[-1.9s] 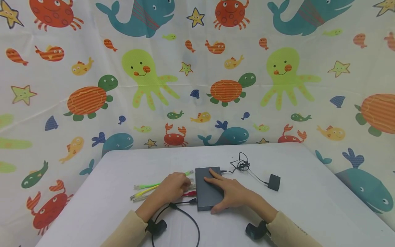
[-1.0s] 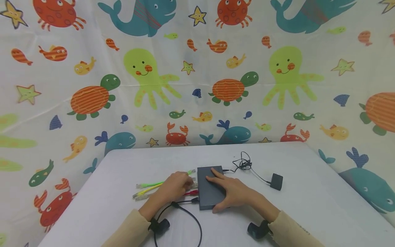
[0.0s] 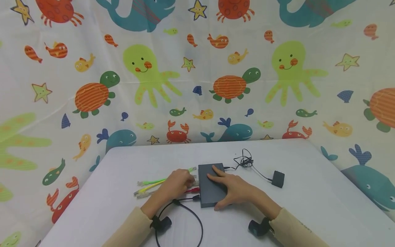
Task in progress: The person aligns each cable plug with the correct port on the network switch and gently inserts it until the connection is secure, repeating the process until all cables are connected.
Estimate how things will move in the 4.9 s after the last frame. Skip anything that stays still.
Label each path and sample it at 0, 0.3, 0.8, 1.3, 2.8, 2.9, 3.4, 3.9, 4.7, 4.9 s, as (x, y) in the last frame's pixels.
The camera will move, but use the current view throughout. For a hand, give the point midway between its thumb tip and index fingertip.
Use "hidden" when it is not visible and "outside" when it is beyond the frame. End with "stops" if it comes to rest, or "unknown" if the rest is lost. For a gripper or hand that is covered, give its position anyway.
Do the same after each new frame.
yellow network cable: (153, 186) (153, 186) (153, 186) (153, 186) (153, 186) (153, 186) (153, 186) (135, 190) stops
left hand: (188, 184) (188, 184) (188, 183) (189, 183) (187, 184) (186, 184) (179, 177) (181, 181) (184, 182) (184, 182)

